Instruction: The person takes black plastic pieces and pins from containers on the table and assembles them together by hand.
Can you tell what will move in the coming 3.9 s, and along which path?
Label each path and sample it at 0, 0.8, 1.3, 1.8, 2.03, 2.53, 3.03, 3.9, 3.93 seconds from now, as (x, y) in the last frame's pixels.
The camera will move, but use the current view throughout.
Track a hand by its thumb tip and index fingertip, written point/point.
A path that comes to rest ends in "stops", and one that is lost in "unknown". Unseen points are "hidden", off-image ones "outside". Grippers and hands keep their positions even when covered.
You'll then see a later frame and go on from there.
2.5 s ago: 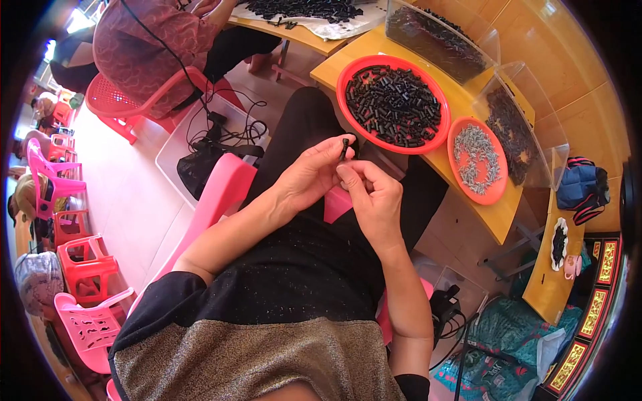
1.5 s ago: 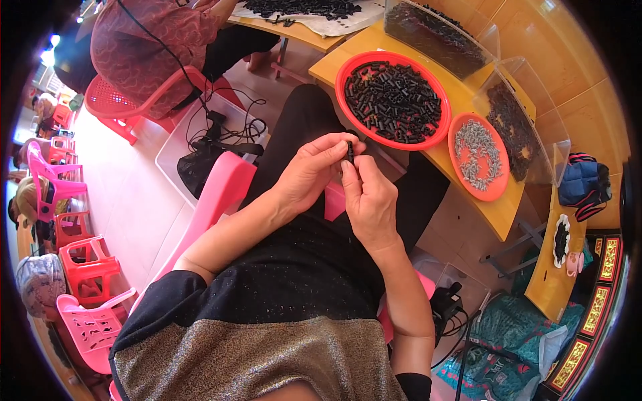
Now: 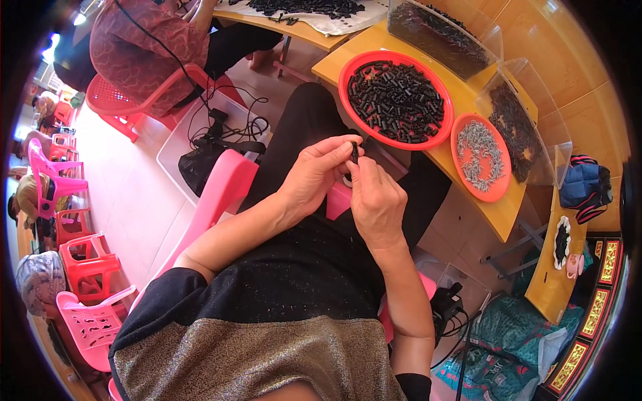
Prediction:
black plastic hinged piece: (354, 152) (359, 168) (357, 180) (345, 181) (340, 182) (328, 183) hidden hidden hidden
left hand: (346, 152)/(360, 147) (355, 163)/(361, 162) (353, 179)/(357, 189) (340, 187)/(338, 198) (332, 186)/(327, 198) (331, 172)/(338, 180) (348, 195)/(348, 196) (318, 148)/(345, 179) (317, 147)/(344, 178)
right hand: (351, 174)/(362, 178) (356, 188)/(364, 162) (349, 191)/(370, 187) (327, 197)/(349, 197) (316, 198)/(342, 194) (318, 198)/(340, 191) (308, 208)/(323, 198) (359, 184)/(383, 184) (390, 175)/(413, 177)

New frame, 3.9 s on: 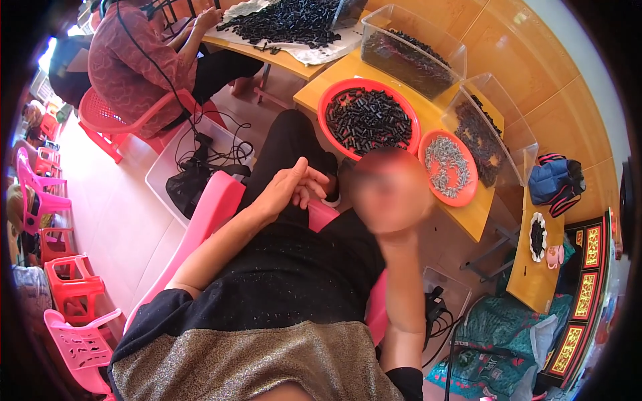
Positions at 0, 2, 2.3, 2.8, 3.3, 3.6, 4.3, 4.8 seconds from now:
small silver pin: hidden hidden hidden hidden hidden (366, 154) (392, 151) (397, 150)
left hand: (304, 167)/(326, 193) (317, 180)/(327, 195) (332, 150)/(331, 146) (359, 131)/(359, 124) (360, 129)/(358, 127) (355, 127)/(357, 128) (358, 138)/(357, 131) (378, 150)/(378, 146)
right hand: (366, 184)/(383, 185) (402, 135)/(408, 130) (400, 126)/(403, 130) (356, 175)/(354, 171) (364, 173)/(361, 166) (373, 167)/(370, 160) (397, 160)/(398, 153) (400, 160)/(401, 153)

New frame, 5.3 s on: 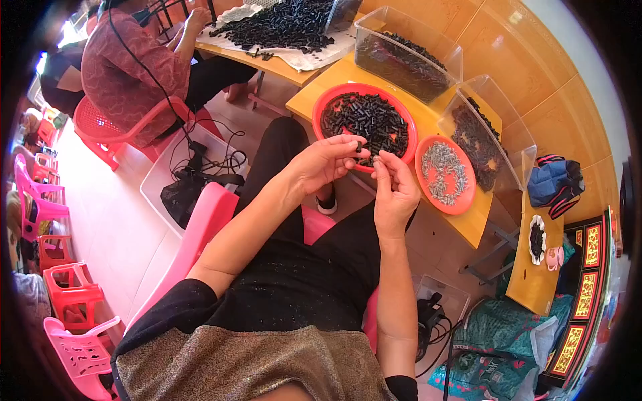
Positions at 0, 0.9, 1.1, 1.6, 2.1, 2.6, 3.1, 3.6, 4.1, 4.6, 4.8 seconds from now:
small black plastic piece: (359, 147) (361, 158) (362, 159) (362, 163) (337, 175) (332, 177) (328, 173) (335, 177) (328, 183) (329, 169) (326, 167)
small black plastic piece: hidden hidden hidden hidden hidden hidden (347, 141) (340, 171) (333, 174) stops
left hand: (355, 151)/(366, 148) (358, 156)/(361, 156) (359, 157)/(359, 157) (357, 165)/(356, 165) (332, 180)/(335, 182) (329, 179)/(333, 180) (325, 174)/(331, 174) (330, 175)/(337, 179) (329, 181)/(330, 187) (322, 170)/(333, 169) (319, 168)/(329, 165)
right hand: (381, 171)/(384, 161) (378, 173)/(384, 159) (375, 173)/(381, 158) (368, 176)/(375, 160) (346, 187)/(350, 180) (347, 149)/(350, 144) (352, 143)/(350, 143) (348, 176)/(345, 169) (344, 184)/(341, 174) (343, 186)/(344, 177) (338, 187)/(340, 179)

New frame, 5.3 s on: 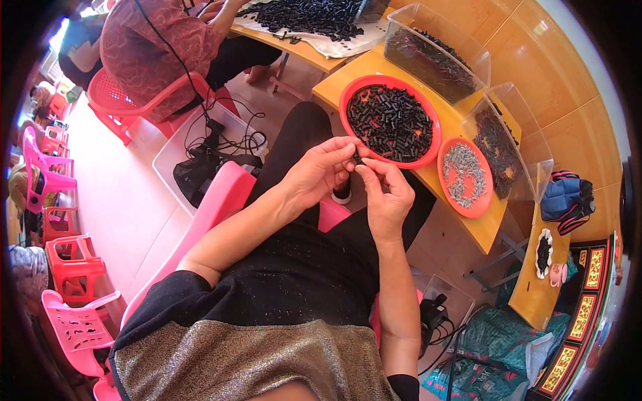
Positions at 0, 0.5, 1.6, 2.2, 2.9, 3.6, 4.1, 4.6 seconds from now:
small black plastic piece: (356, 155) (359, 154) (358, 156) (363, 167) (346, 186) hidden hidden hidden
small black plastic piece: (359, 161) (361, 161) (359, 163) (366, 172) (349, 191) hidden hidden hidden
left hand: (349, 153)/(358, 149) (351, 154)/(362, 148) (350, 157)/(361, 155) (359, 166)/(367, 174) (349, 187)/(352, 194) (358, 185)/(355, 198) (353, 188)/(347, 200) (368, 187)/(364, 190)
right hand: (364, 177)/(368, 172) (364, 174)/(367, 170) (363, 178)/(377, 164) (358, 184)/(366, 161) (337, 200)/(356, 197) (347, 193)/(366, 193) (343, 197)/(361, 194) (334, 199)/(350, 194)

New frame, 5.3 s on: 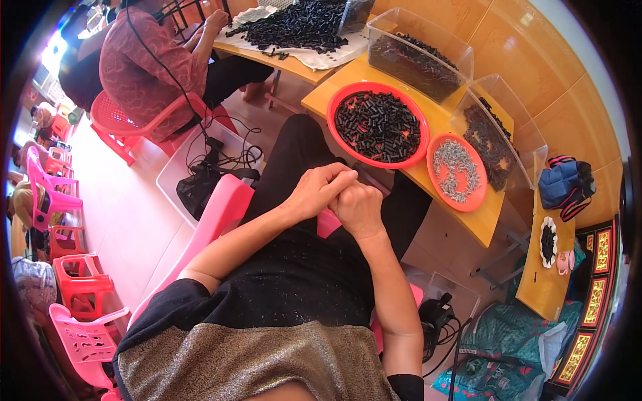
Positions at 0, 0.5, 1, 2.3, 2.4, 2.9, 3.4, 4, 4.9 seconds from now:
left hand: (352, 181)/(350, 186) (334, 194)/(333, 197) (459, 96)/(456, 91) (423, 126)/(418, 120) (415, 128)/(412, 124) (349, 173)/(355, 165) (359, 165)/(362, 165) (399, 155)/(396, 148) (336, 157)/(344, 154)
right hand: (328, 194)/(342, 192) (334, 207)/(353, 203) (340, 219)/(356, 213) (349, 208)/(363, 207) (366, 194)/(375, 198) (353, 180)/(356, 176) (359, 176)/(359, 174) (336, 195)/(340, 194) (358, 174)/(358, 172)

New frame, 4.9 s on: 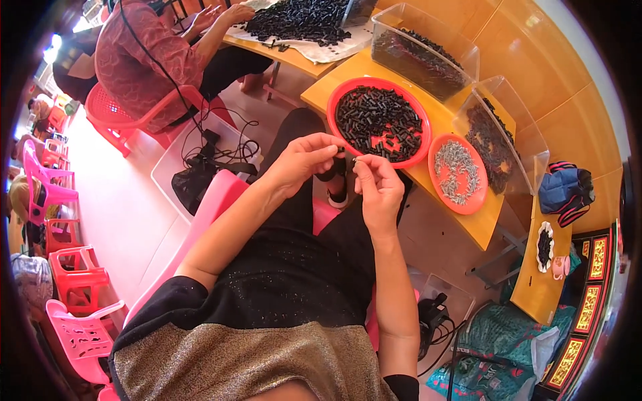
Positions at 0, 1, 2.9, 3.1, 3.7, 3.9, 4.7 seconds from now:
small black plastic piece: (340, 149) (332, 175) (329, 179) (327, 175) (327, 174) (327, 176) (330, 181)
left hand: (336, 154)/(345, 151) (325, 178)/(333, 178) (325, 179)/(329, 180) (322, 176)/(327, 176) (318, 174)/(331, 171) (319, 177)/(332, 172) (326, 184)/(335, 178)
right hand: (359, 173)/(358, 170) (332, 189)/(337, 187) (384, 139)/(385, 134) (385, 135)/(383, 134) (326, 194)/(342, 183) (326, 194)/(341, 182) (332, 200)/(340, 179)

